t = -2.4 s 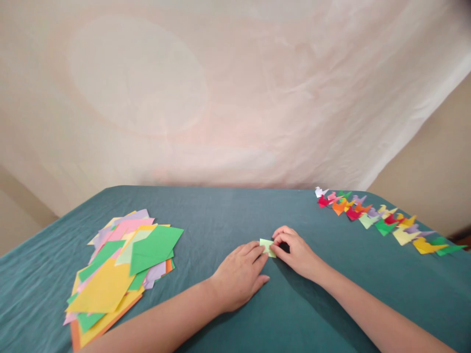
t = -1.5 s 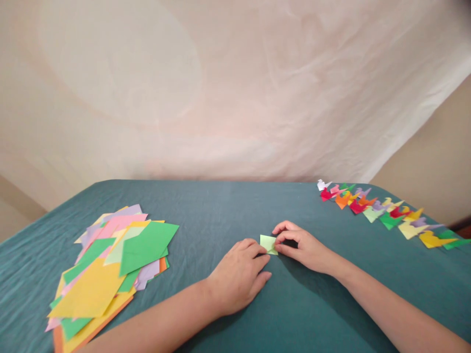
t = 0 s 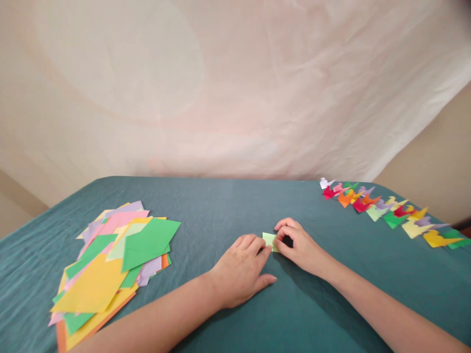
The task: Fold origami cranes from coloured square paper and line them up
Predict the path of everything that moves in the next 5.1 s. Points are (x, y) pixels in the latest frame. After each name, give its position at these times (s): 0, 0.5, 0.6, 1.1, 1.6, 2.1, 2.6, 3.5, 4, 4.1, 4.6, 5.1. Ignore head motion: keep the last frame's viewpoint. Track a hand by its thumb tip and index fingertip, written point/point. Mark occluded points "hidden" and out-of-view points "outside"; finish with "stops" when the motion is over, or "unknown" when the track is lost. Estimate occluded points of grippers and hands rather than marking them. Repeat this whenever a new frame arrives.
right hand: (278, 241)/(279, 244) (277, 241)/(279, 245) (277, 241)/(279, 246) (278, 241)/(279, 245) (279, 241)/(279, 241) (290, 251)/(272, 243) (286, 257)/(271, 247) (290, 256)/(276, 249) stops

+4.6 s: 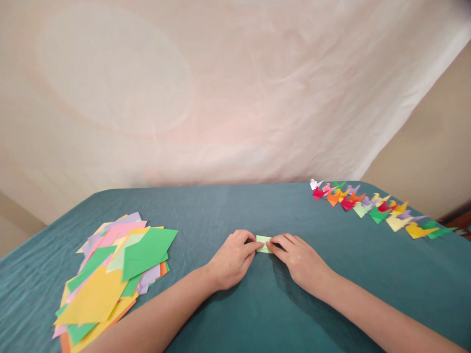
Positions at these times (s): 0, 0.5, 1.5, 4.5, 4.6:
left hand: (255, 253)/(268, 248) (254, 254)/(268, 251) (249, 257)/(255, 258) unknown

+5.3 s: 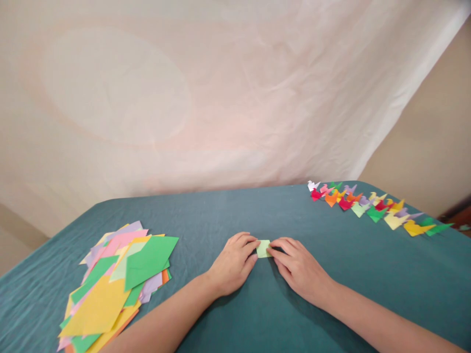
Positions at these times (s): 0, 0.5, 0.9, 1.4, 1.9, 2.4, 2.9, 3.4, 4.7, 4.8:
left hand: (256, 257)/(265, 246) (251, 254)/(265, 251) (253, 252)/(263, 251) (257, 255)/(261, 258) (262, 261)/(264, 261) (260, 256)/(262, 258) (258, 254)/(260, 258) (263, 267)/(271, 259) (273, 289)/(266, 256) (273, 289)/(266, 256)
right hand: (278, 259)/(267, 254) (274, 262)/(265, 256) (274, 264)/(265, 259) (269, 267)/(262, 259) (272, 261)/(266, 262) (274, 261)/(266, 264) (269, 257)/(269, 260) (269, 255)/(271, 259) (279, 267)/(267, 261) (279, 268)/(266, 262)

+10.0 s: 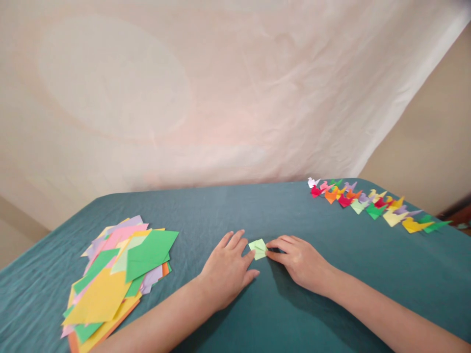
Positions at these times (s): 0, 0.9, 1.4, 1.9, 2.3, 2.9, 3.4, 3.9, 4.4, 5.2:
light green folded origami paper: (258, 249) (258, 249) (261, 249) (261, 249) (261, 249) (260, 250) (260, 252) (259, 247) (259, 248) (267, 245)
left hand: (260, 273)/(257, 254) (258, 265)/(262, 256) (259, 274)/(264, 252) (258, 275)/(263, 252) (257, 277)/(262, 254) (251, 277)/(261, 265) (256, 277)/(263, 266) (265, 285)/(268, 271) (260, 256)/(257, 237) (269, 251)/(265, 249)
right hand: (277, 258)/(266, 256) (272, 260)/(262, 259) (272, 260)/(264, 261) (272, 259)/(265, 261) (274, 261)/(266, 261) (276, 260)/(269, 264) (277, 262)/(268, 264) (277, 263)/(267, 263) (278, 261)/(265, 261) (279, 253)/(277, 253)

